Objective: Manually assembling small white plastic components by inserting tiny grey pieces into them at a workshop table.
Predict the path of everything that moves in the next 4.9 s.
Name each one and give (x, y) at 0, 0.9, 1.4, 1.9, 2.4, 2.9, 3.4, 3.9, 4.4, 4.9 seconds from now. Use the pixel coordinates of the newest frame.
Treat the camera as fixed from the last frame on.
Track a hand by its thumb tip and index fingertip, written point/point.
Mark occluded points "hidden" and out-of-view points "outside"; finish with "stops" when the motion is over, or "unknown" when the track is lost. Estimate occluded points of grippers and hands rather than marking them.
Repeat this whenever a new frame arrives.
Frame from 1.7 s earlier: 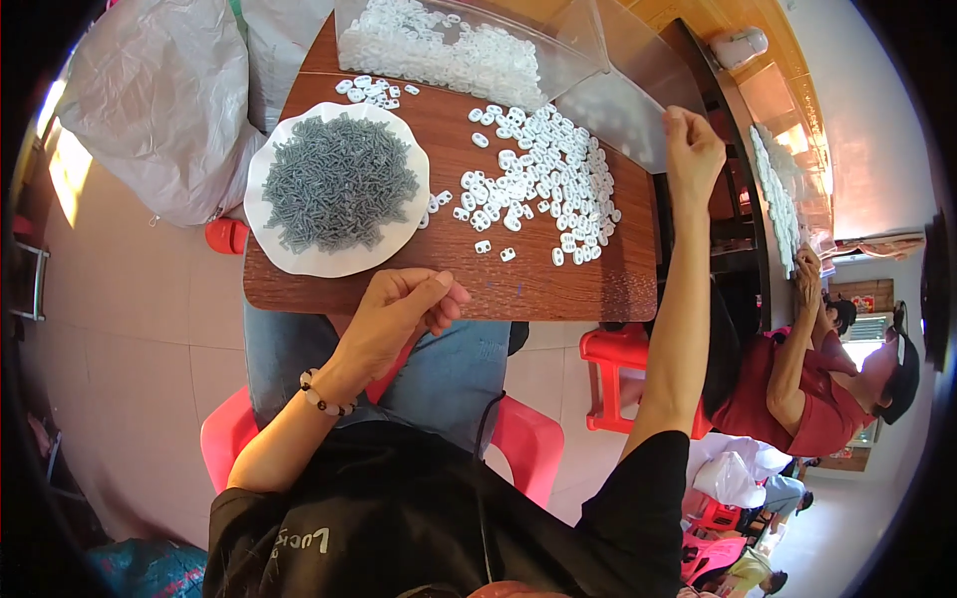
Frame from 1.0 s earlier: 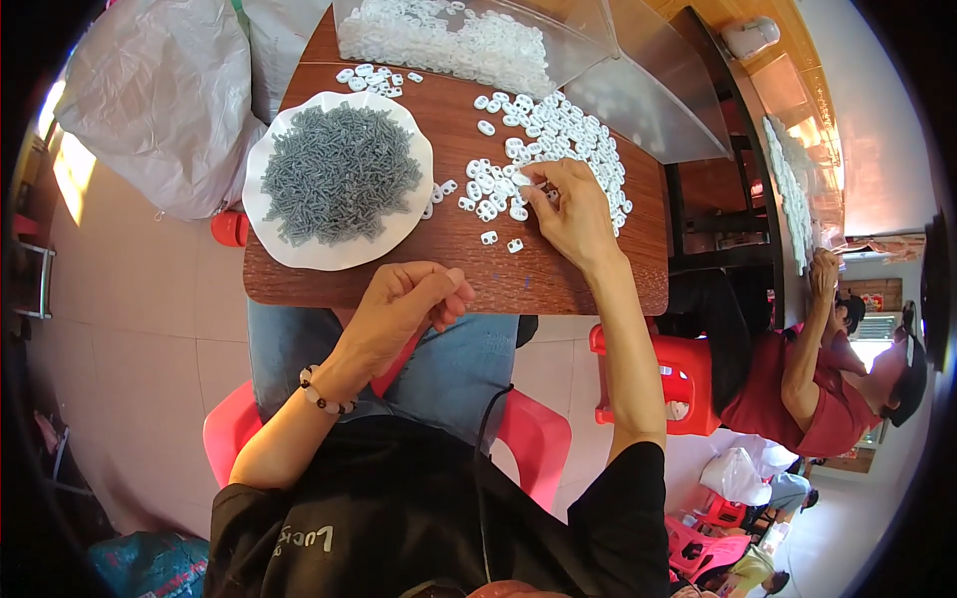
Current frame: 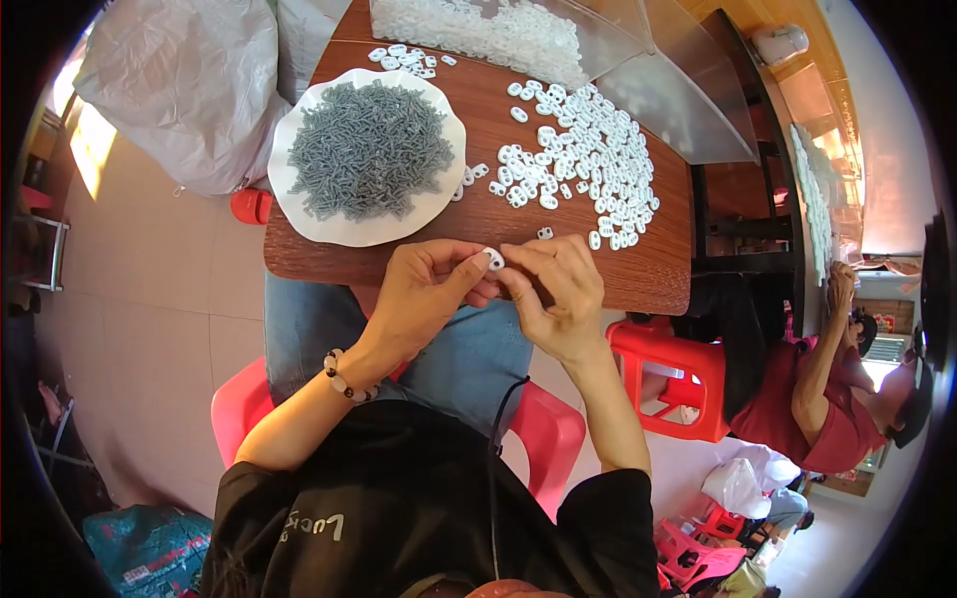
white oval plastic shell: (493, 259) (508, 233) (510, 223) stops
small white two-hole plastic insert: hidden hidden hidden hidden hidden hidden hidden (528, 207) (551, 196) (557, 207)
left hand: (487, 258)/(497, 257) (302, 141)/(285, 124) (290, 141)/(277, 127) (302, 141)/(277, 125) (298, 140)/(278, 126) (295, 141)/(280, 129) (282, 137)/(273, 123) (279, 137)/(273, 121) (255, 155)/(247, 132) (381, 150)/(374, 125)
right hand: (514, 271)/(513, 251) (517, 242)/(526, 236) (534, 222)/(535, 211) (531, 198)/(524, 185) (533, 200)/(531, 185) (531, 196)/(537, 183) (545, 208)/(545, 184) (546, 213)/(534, 197) (556, 203)/(560, 188) (568, 219)/(563, 210)

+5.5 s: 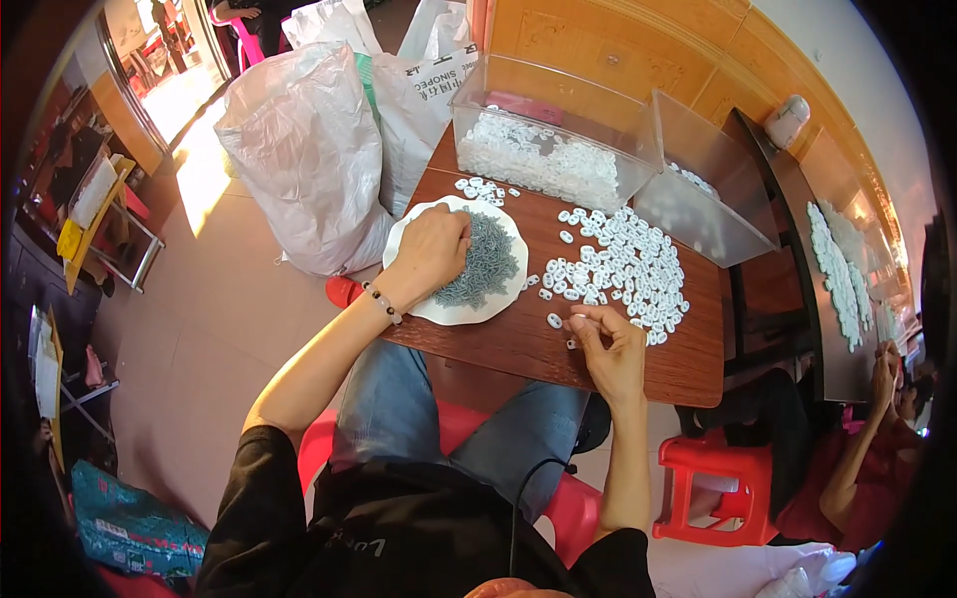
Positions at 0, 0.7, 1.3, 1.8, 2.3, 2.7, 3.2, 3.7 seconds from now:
small white two-hole plastic insert: (577, 315) (571, 317) (553, 319) (548, 318) (506, 276) hidden hidden hidden
tiny grey springs: hidden (448, 232) hidden hidden (501, 273) (448, 255) hidden hidden
left hand: (468, 242)/(460, 235) (465, 229)/(458, 230) (511, 264)/(509, 266) (544, 316)/(541, 316) (497, 264)/(501, 283) (467, 256)/(465, 252) (474, 259)/(473, 259) (466, 255)/(468, 272)
right hand: (575, 322)/(575, 313) (566, 321)/(569, 311) (559, 323)/(558, 315) (547, 327)/(550, 322) (512, 279)/(513, 279) (492, 256)/(491, 258) (489, 266)/(489, 271) (501, 264)/(501, 258)

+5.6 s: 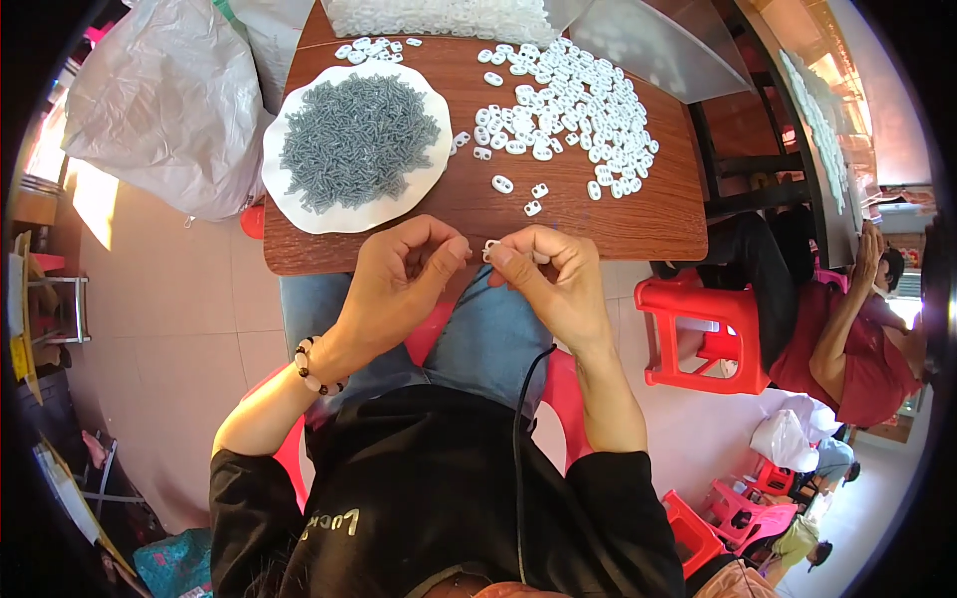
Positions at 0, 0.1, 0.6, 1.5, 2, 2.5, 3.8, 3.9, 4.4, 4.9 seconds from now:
small white two-hole plastic insert: (490, 250) (488, 252) (484, 253) (477, 256) (475, 255) (484, 247) (478, 254) (477, 254) (487, 243) (552, 211)
left hand: (462, 246)/(459, 257) (466, 250)/(464, 259) (469, 249)/(467, 258) (466, 254)/(460, 262) (467, 255)/(460, 265) (452, 233)/(466, 250) (468, 254)/(466, 258) (468, 253)/(466, 257) (463, 237)/(470, 244) (473, 242)/(481, 248)
right hand: (496, 252)/(495, 263) (495, 254)/(491, 264) (492, 259)/(490, 266) (483, 260)/(479, 263) (481, 260)/(478, 266) (489, 250)/(484, 255) (483, 257)/(480, 266) (482, 259)/(480, 265) (494, 247)/(487, 255) (563, 216)/(551, 213)

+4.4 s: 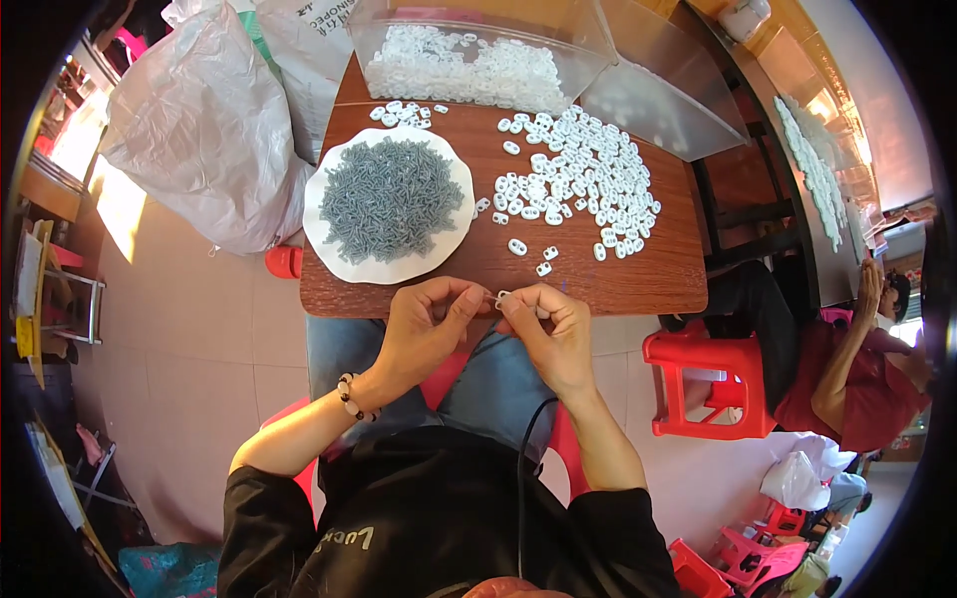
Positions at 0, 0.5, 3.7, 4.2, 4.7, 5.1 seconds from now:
small white two-hole plastic insert: (502, 299) (561, 271) (608, 250) stops
left hand: (482, 293)/(487, 299) (490, 298)/(497, 303) (558, 181)/(552, 180) (545, 181)/(547, 175) (570, 186)/(573, 177) (575, 192)/(575, 184)
right hand: (508, 303)/(502, 309) (570, 276)/(559, 273) (618, 255)/(607, 256) stops

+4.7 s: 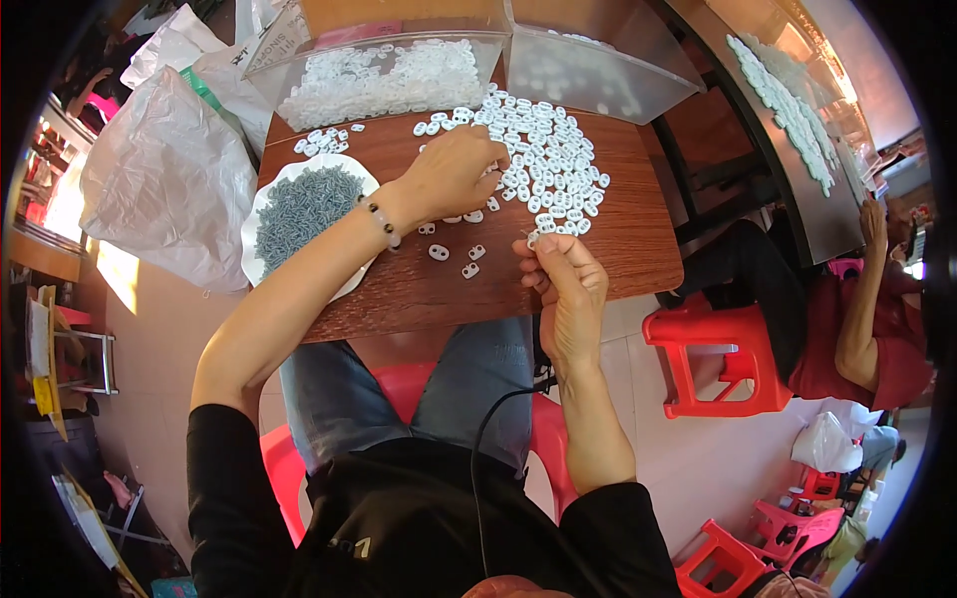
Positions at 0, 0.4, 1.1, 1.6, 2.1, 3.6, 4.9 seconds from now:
small white two-hole plastic insert: (534, 238) (534, 236) (528, 246) (475, 305) (457, 317) (440, 337) (430, 372)
white oval plastic shell: hidden hidden (475, 246) (441, 308) (429, 311) (424, 335) (427, 358)
tiny grey springs: hidden hidden hidden (461, 306) (445, 317) hidden hidden
left hand: (496, 177)/(499, 167) (508, 182)/(509, 174) (462, 231)/(478, 246) (432, 315)/(445, 290) (419, 320)/(435, 296) (416, 350)/(427, 322) (414, 368)/(431, 365)
right hand: (547, 240)/(534, 244) (547, 239)/(534, 243) (539, 251)/(525, 256) (490, 301)/(482, 309) (466, 319)/(469, 322) (441, 346)/(449, 347) (423, 400)/(401, 327)

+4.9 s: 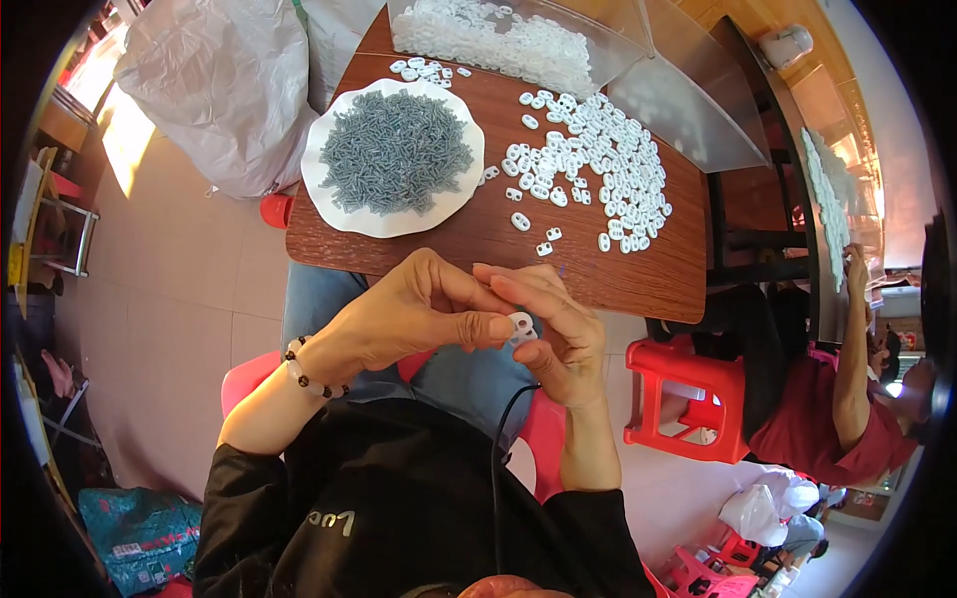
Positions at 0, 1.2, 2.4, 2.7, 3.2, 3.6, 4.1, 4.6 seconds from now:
small white two-hole plastic insert: (525, 338) (573, 302) (566, 304) (559, 300) (556, 302) (556, 301) (554, 290) (550, 287)
white oval plastic shell: (519, 323) (574, 295) (566, 301) (560, 297) (555, 299) (556, 300) (554, 288) (550, 286)
left hand: (509, 330)/(515, 330) (563, 296)/(563, 313) (556, 304)/(563, 313) (549, 295)/(553, 318) (546, 299)/(554, 313) (548, 302)/(557, 312) (543, 291)/(551, 303) (537, 289)/(549, 292)
right hand: (517, 365)/(497, 283) (572, 312)/(547, 271) (557, 312)/(536, 276) (566, 323)/(534, 264) (559, 316)/(528, 275) (555, 314)/(530, 281) (554, 325)/(537, 251) (533, 310)/(538, 252)

